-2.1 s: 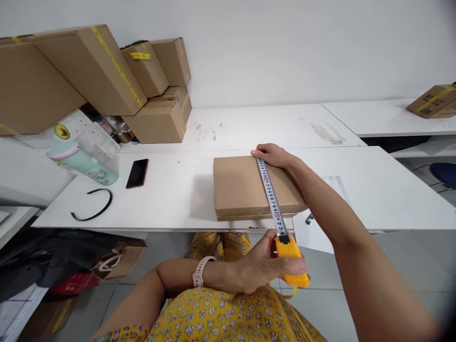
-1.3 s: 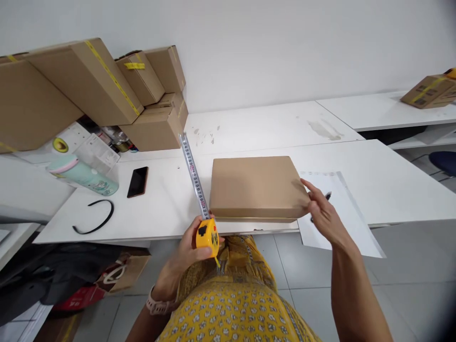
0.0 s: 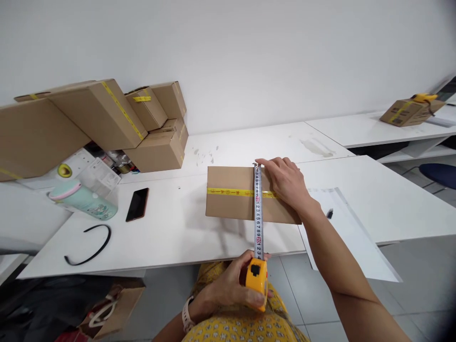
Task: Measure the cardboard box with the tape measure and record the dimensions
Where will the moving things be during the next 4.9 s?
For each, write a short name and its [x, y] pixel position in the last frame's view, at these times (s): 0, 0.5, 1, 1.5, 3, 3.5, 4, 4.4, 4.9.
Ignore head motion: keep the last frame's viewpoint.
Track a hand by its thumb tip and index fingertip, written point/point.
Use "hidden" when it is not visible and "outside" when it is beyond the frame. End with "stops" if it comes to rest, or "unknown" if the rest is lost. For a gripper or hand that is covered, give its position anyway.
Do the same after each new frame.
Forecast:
brown cardboard box with yellow tape: [253, 195] [254, 194] [254, 195] [249, 204] [253, 204] stops
yellow tape measure: [256, 280] [249, 273] [256, 275] [234, 288] [187, 231] [183, 231] stops
black and clear pen: [327, 219] [327, 219] [327, 219] [327, 219] [341, 213] [363, 221] [350, 215] [334, 209] [267, 175]
white sheet of paper with notes: [344, 234] [344, 234] [344, 234] [344, 234] [344, 234] [328, 227] [304, 226] [277, 225] [272, 226]
left hand: [267, 310]/[268, 263] [256, 305]/[261, 261] [266, 309]/[265, 265] [243, 327]/[245, 267] [191, 234]/[185, 218] [203, 223]/[190, 202] [218, 225]/[218, 208] [271, 243]/[263, 209] [268, 246]/[263, 209]
right hand: [272, 170]/[257, 162] [272, 169]/[253, 165] [270, 170]/[254, 163] [265, 227]/[260, 212] [343, 217]/[335, 207] [358, 221]/[359, 218] unknown

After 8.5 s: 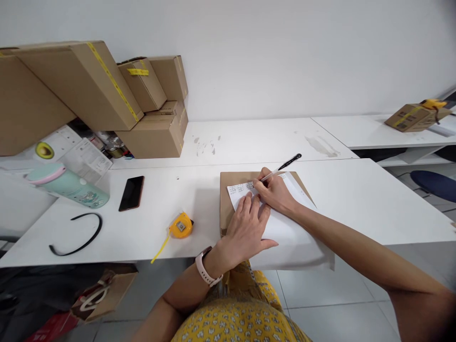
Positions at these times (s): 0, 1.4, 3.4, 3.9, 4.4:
yellow tape measure: [181, 226] [181, 226] [181, 226] [185, 223] [204, 252]
black and clear pen: [277, 170] [280, 169] [445, 281] [363, 239] [326, 224]
white sheet of paper with notes: [281, 220] [281, 220] [355, 215] [331, 224] [332, 231]
left hand: [278, 245]/[267, 204] [278, 244]/[267, 204] [211, 214]/[204, 197] [195, 226]/[183, 213] [197, 246]/[213, 221]
right hand: [255, 181]/[261, 184] [257, 180]/[263, 184] [400, 236]/[430, 256] [354, 233]/[361, 235] [377, 232]/[376, 220]

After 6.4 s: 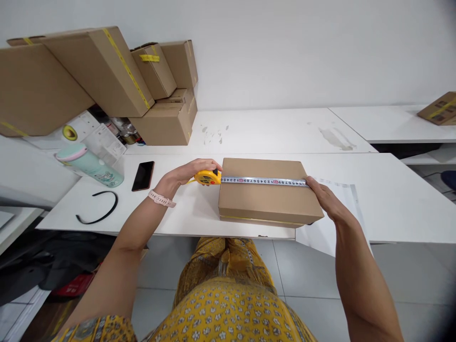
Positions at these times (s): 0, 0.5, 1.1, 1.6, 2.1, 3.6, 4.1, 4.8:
brown cardboard box with yellow tape: [267, 192] [267, 192] [267, 192] [267, 192] [267, 192] [258, 174] [257, 173] [254, 182]
yellow tape measure: [207, 177] [208, 177] [285, 268] [295, 280] [205, 239] [244, 247] [240, 244] [222, 250]
left hand: [218, 168]/[222, 172] [219, 168]/[222, 169] [314, 272]/[293, 246] [317, 271]/[299, 255] [213, 241]/[210, 215] [255, 257]/[255, 239] [250, 257]/[252, 237] [228, 273]/[234, 238]
right hand: [306, 177]/[295, 189] [306, 177]/[312, 193] [264, 151]/[273, 160] [263, 161]/[270, 168] [345, 192]/[329, 185] [284, 153]/[273, 141] [283, 155]/[262, 146] [263, 177]/[268, 163]

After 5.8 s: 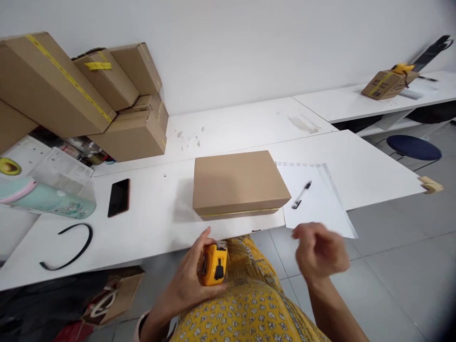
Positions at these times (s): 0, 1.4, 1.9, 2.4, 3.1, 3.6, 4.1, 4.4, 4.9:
yellow tape measure: [214, 264] [166, 223] [161, 226] stops
black and clear pen: [302, 195] [386, 190] [311, 188] [309, 195] [263, 153] [273, 147] [266, 142] stops
white sheet of paper with notes: [313, 199] [337, 181] [266, 196] [268, 211] [256, 194] stops
left hand: [219, 282]/[207, 229] [175, 220]/[160, 208] [195, 203]/[190, 181] [260, 224]/[255, 180] [253, 218]/[263, 182] [263, 219]/[256, 179] [258, 215]/[258, 180] stops
right hand: [299, 225]/[298, 219] [362, 185]/[375, 192] [293, 184]/[308, 186] [293, 200]/[305, 201] [242, 144]/[249, 156] [243, 154]/[248, 155] [243, 158]/[251, 161] stops

